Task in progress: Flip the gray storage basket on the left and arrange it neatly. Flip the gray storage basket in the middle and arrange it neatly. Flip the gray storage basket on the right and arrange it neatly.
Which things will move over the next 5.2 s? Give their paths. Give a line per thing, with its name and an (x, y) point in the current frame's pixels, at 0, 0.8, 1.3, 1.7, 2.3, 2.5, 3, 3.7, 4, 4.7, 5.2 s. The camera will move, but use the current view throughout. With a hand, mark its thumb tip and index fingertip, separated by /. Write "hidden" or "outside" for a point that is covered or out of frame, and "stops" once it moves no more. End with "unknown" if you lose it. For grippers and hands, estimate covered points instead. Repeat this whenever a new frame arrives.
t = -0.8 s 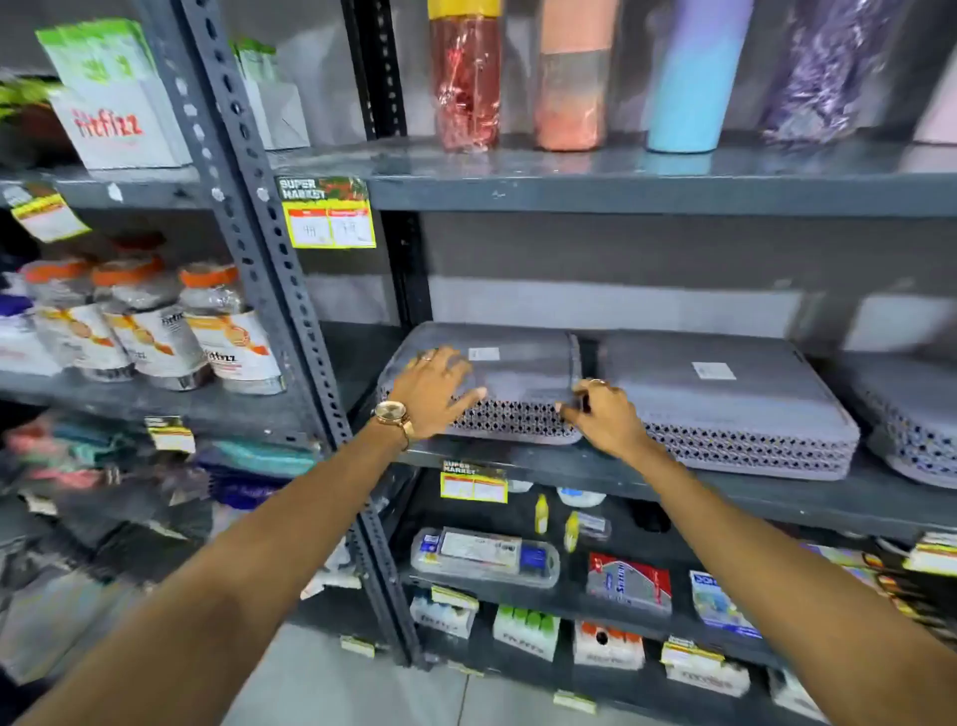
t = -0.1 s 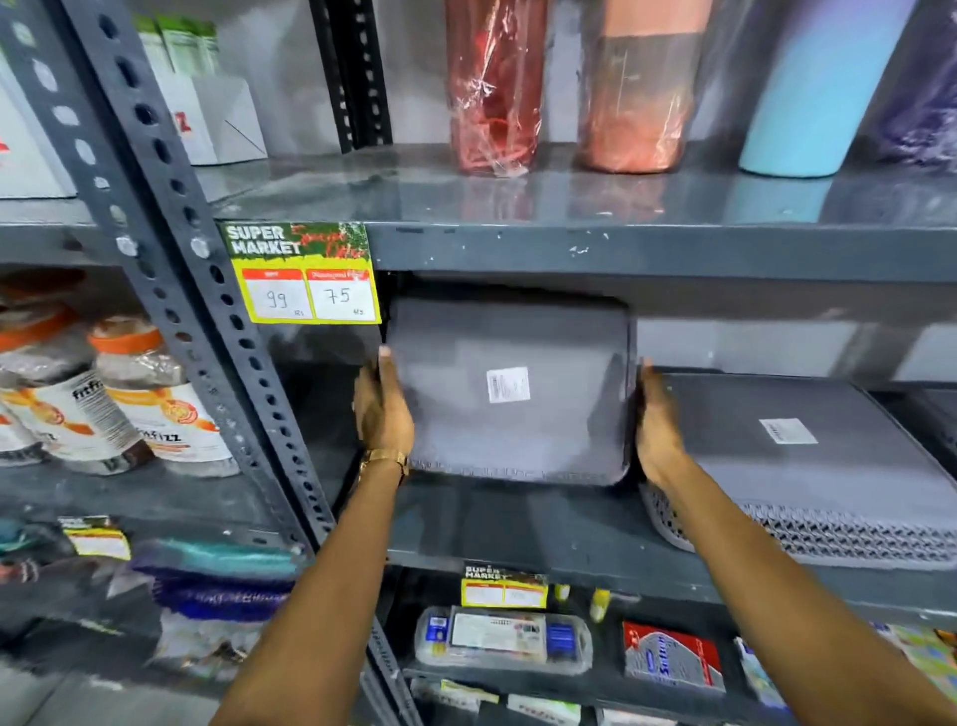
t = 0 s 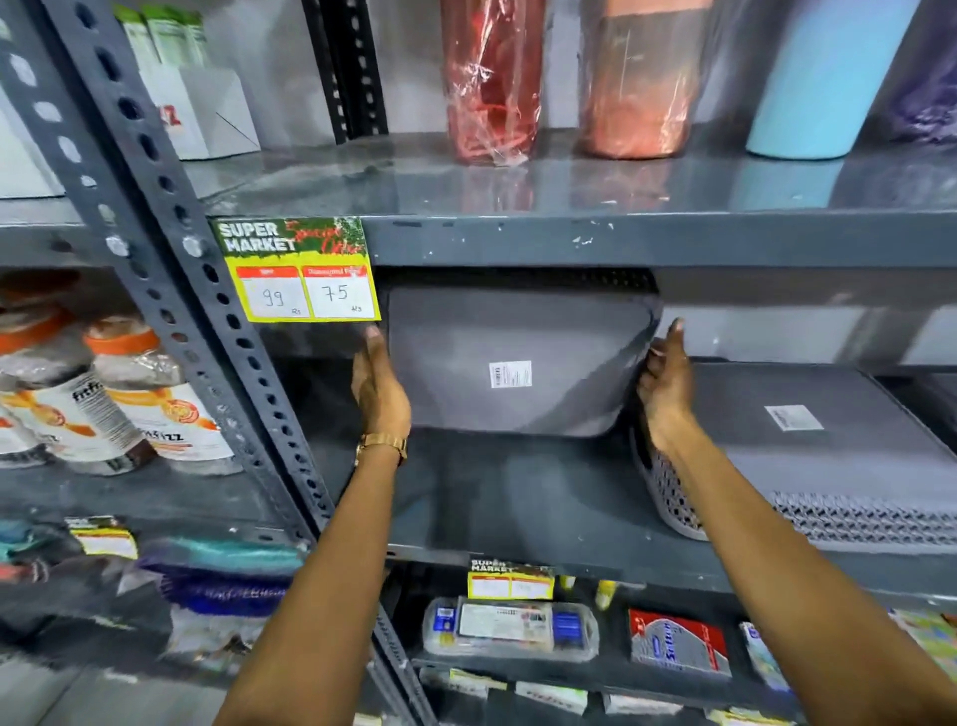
gray perforated storage basket: (516, 356) (500, 443) (461, 439) (461, 439) (461, 439) (461, 439) (461, 439) (461, 439) (461, 439) (463, 433) (482, 416)
gray perforated storage basket: (808, 452) (808, 452) (810, 450) (859, 367) (852, 455) (880, 452) (894, 458) (894, 458) (894, 458) (850, 459) (818, 425)
gray perforated storage basket: (939, 404) (939, 404) (939, 404) (939, 404) (939, 404) (939, 404) outside outside outside outside outside
left hand: (370, 330)/(379, 329) (522, 371)/(493, 357) (729, 383)/(668, 398) (739, 310)/(671, 329) (796, 480)/(703, 451) (948, 461)/(851, 421) outside outside outside (709, 479)/(660, 459) (689, 437)/(664, 436)
right hand: (670, 322)/(633, 335) (690, 388)/(680, 392) (882, 400)/(884, 410) outside outside outside outside outside outside outside (946, 452)/(951, 472)

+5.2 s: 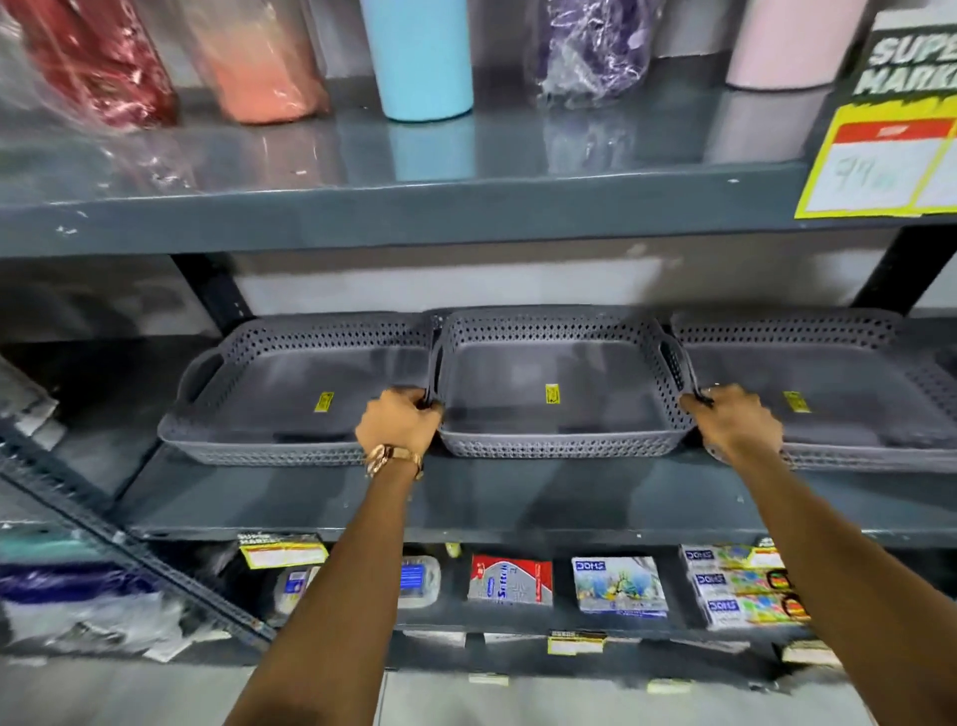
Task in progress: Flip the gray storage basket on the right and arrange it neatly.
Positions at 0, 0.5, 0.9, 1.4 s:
gray perforated storage basket: (307, 389) (307, 400) (293, 435) (293, 435)
gray perforated storage basket: (558, 383) (560, 399) (581, 443) (580, 445)
gray perforated storage basket: (819, 391) (834, 398) (883, 434) (877, 438)
left hand: (444, 403)/(431, 402) (450, 421)/(433, 413) (450, 471)/(433, 462) (448, 468)/(431, 462)
right hand: (681, 400)/(691, 417) (685, 408)/(697, 422) (718, 453)/(733, 463) (721, 452)/(736, 468)

